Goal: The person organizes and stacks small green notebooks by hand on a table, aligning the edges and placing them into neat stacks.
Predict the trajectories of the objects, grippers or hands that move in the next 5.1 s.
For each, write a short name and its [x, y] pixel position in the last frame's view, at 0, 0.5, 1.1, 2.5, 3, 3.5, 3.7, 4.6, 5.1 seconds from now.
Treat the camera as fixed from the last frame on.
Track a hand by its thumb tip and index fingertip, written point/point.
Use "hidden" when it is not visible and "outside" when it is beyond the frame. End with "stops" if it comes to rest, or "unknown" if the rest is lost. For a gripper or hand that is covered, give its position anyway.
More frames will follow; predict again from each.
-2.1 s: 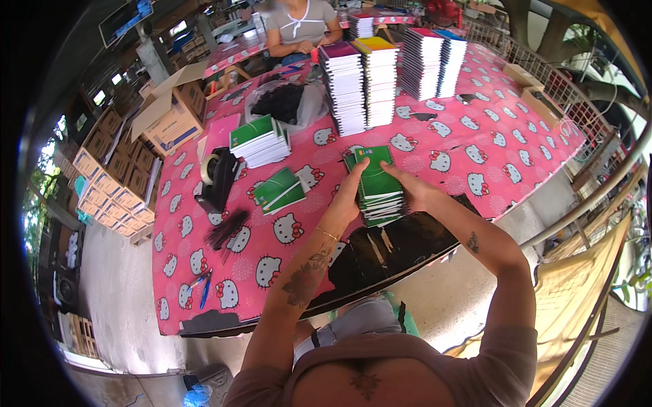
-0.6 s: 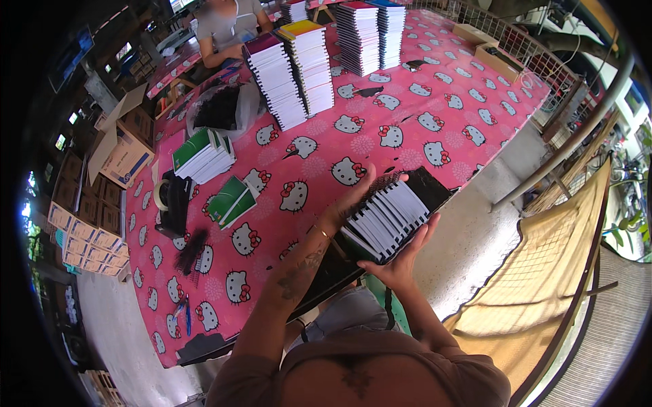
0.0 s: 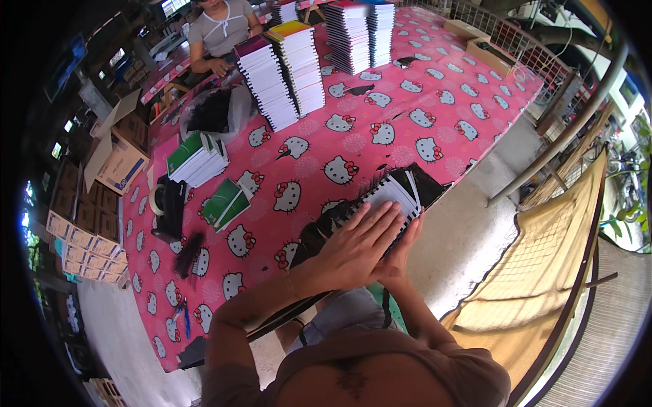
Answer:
stack of green spiral notebooks: [385, 209] [377, 226] [324, 159] stops
small green notebook: [223, 201] [223, 201] [223, 201] [261, 217] [270, 247] [263, 255] [263, 256] [265, 261] [264, 269]
left hand: [400, 268]/[396, 209] [363, 159]/[389, 160] [318, 151]/[317, 147] [271, 233]/[261, 218] [256, 253]/[254, 243] [202, 251]/[196, 249] [199, 253]/[194, 250] [235, 272]/[229, 263] [253, 273]/[231, 255]
right hand: [361, 245]/[417, 220] [375, 246]/[429, 203] [327, 130]/[327, 143] [257, 206]/[252, 198] [286, 247]/[275, 225] [276, 253]/[270, 244] [276, 254]/[268, 245] [278, 256]/[271, 250] [277, 261]/[268, 251]

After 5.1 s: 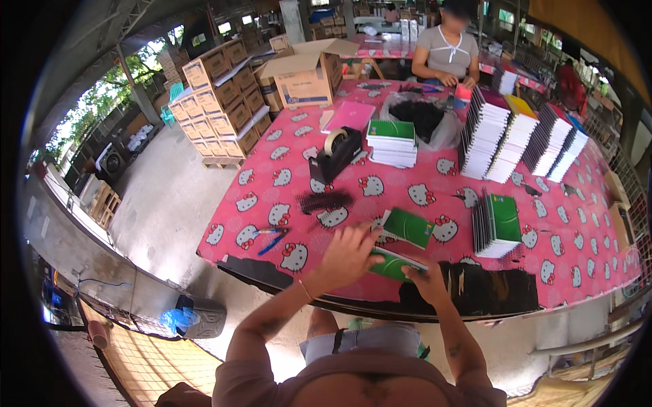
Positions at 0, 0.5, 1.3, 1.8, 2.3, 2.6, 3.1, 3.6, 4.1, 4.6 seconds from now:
small green notebook: [395, 266] [402, 269] [403, 264] [388, 265] [401, 269] [403, 270] [457, 234] [502, 213] stops
small green notebook: [407, 228] [407, 228] [407, 228] [407, 228] [407, 228] [407, 228] [407, 228] [407, 228] [424, 227] [382, 295]
black spiral coil: [351, 239] hidden hidden [386, 260] [398, 266] [402, 268] hidden hidden hidden hidden
left hand: [378, 261]/[376, 234] [391, 275]/[383, 235] [405, 296]/[398, 253] [408, 306]/[409, 269] [408, 274]/[410, 265] [407, 277]/[407, 266] [441, 244]/[451, 232] [484, 218]/[495, 216] [406, 235]/[412, 226] [363, 315]/[377, 301]
right hand: [405, 268]/[402, 255] [406, 267]/[404, 255] [402, 272]/[401, 250] [400, 278]/[398, 265] [415, 278]/[415, 265] [419, 278]/[421, 272] [463, 260]/[489, 225] [502, 245]/[517, 223] [509, 268]/[520, 254] [390, 327]/[390, 298]

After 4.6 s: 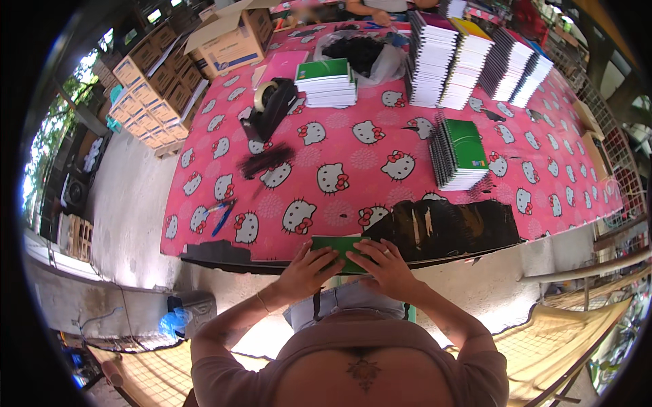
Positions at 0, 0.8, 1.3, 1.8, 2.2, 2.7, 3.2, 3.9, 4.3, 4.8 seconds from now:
small green notebook: [339, 253] [354, 212] [353, 212] [352, 213] [352, 216] [354, 217] stops
black spiral coil: hidden hidden [296, 209] [303, 209] [304, 207] [312, 197] [327, 194] [345, 209] [350, 210] [357, 211]
left hand: [331, 273]/[341, 256] [310, 196]/[307, 176] [306, 204]/[307, 194] [315, 208]/[315, 197] [322, 215]/[320, 206] [338, 227]/[325, 200] [354, 239]/[334, 198] [362, 232]/[346, 184] [374, 247]/[371, 203] [375, 242]/[369, 210]
right hand: [362, 281]/[353, 252] [364, 215]/[371, 199] [364, 216]/[361, 205] [363, 216]/[360, 205] [363, 221]/[359, 209] [363, 220]/[360, 207] [366, 218]/[364, 202] [359, 228]/[353, 216] [365, 223]/[360, 209] [363, 225]/[360, 210]

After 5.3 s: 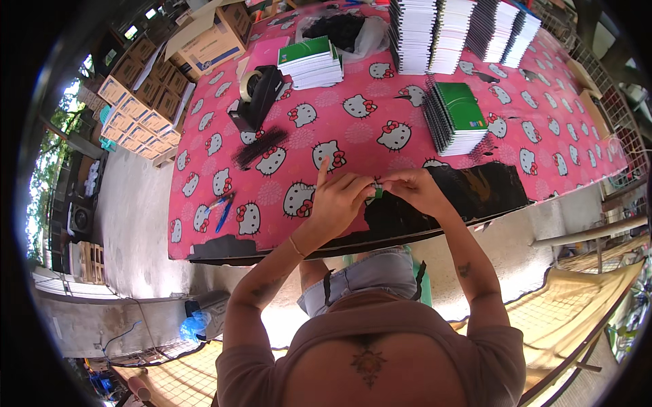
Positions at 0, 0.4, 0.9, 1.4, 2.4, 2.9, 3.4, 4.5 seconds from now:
small green notebook: [362, 189] [368, 192] [458, 116] [468, 106] stops
bundle of unbound green notebooks: hidden hidden hidden hidden [294, 42] [344, 138] [333, 134] [337, 120]
left hand: [371, 191]/[368, 183] [369, 197]/[367, 186] [446, 100]/[451, 79] [347, 49]/[329, 37] [267, 46]/[264, 42] [345, 134]/[333, 92] [323, 147]/[297, 122] [348, 152]/[347, 142]
right hand: [386, 190]/[381, 182] [383, 191]/[385, 185] [466, 110]/[462, 93] [441, 94]/[448, 72] [328, 67]/[342, 44] [355, 150]/[362, 106] [350, 140]/[357, 109] [372, 159]/[379, 128]

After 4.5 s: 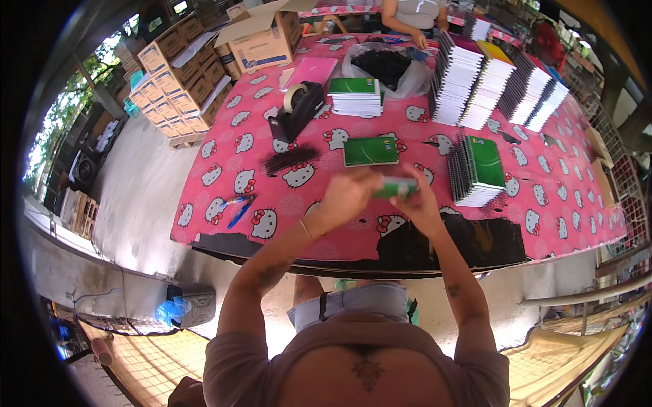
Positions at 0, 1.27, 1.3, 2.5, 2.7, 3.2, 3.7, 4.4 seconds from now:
small green notebook: [390, 187] [374, 209] [374, 209] [374, 214] [371, 217] [366, 227] [368, 223] [375, 219]
black spiral coil: hidden [324, 208] [323, 209] [347, 197] [345, 201] [360, 215] [367, 216] [377, 217]
left hand: [375, 184]/[376, 175] [333, 208]/[335, 197] [333, 208]/[334, 198] [358, 221]/[348, 188] [358, 226]/[342, 188] [361, 234]/[351, 194] [373, 252]/[374, 207] [384, 226]/[382, 213]
right hand: [394, 195]/[407, 168] [380, 215]/[377, 202] [379, 215]/[377, 202] [377, 218]/[376, 206] [374, 220]/[373, 207] [369, 227]/[366, 212] [368, 228]/[370, 200] [378, 229]/[382, 204]

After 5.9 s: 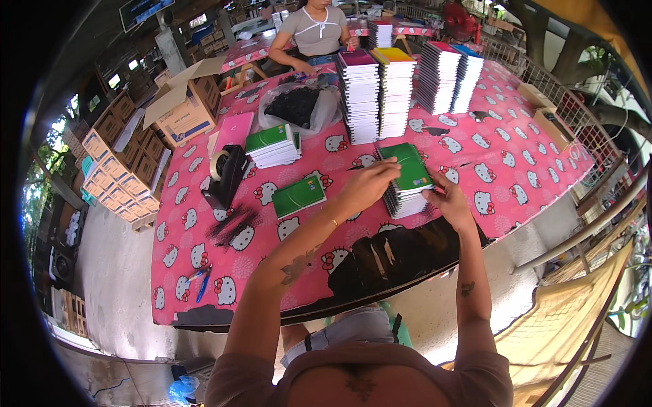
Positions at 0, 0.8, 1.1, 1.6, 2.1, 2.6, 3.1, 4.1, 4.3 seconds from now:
small green notebook: hidden [311, 208] [332, 250] [329, 254] [325, 255] [325, 257] [320, 261] stops
black spiral coil: hidden hidden hidden [258, 235] [275, 266] [275, 261] [283, 252] [309, 257] [314, 254]
left hand: [389, 179]/[397, 172] [304, 222]/[311, 208] [273, 231]/[269, 220] [266, 239]/[263, 233] [284, 264]/[281, 253] [288, 261]/[285, 250] [299, 259]/[291, 238] [328, 281]/[311, 247] [335, 289]/[322, 252]
right hand: [423, 193]/[427, 169] [365, 235]/[367, 207] [340, 250]/[343, 227] [337, 256]/[338, 243] [333, 258]/[329, 249] [332, 259]/[328, 252] [328, 260]/[325, 252] stops

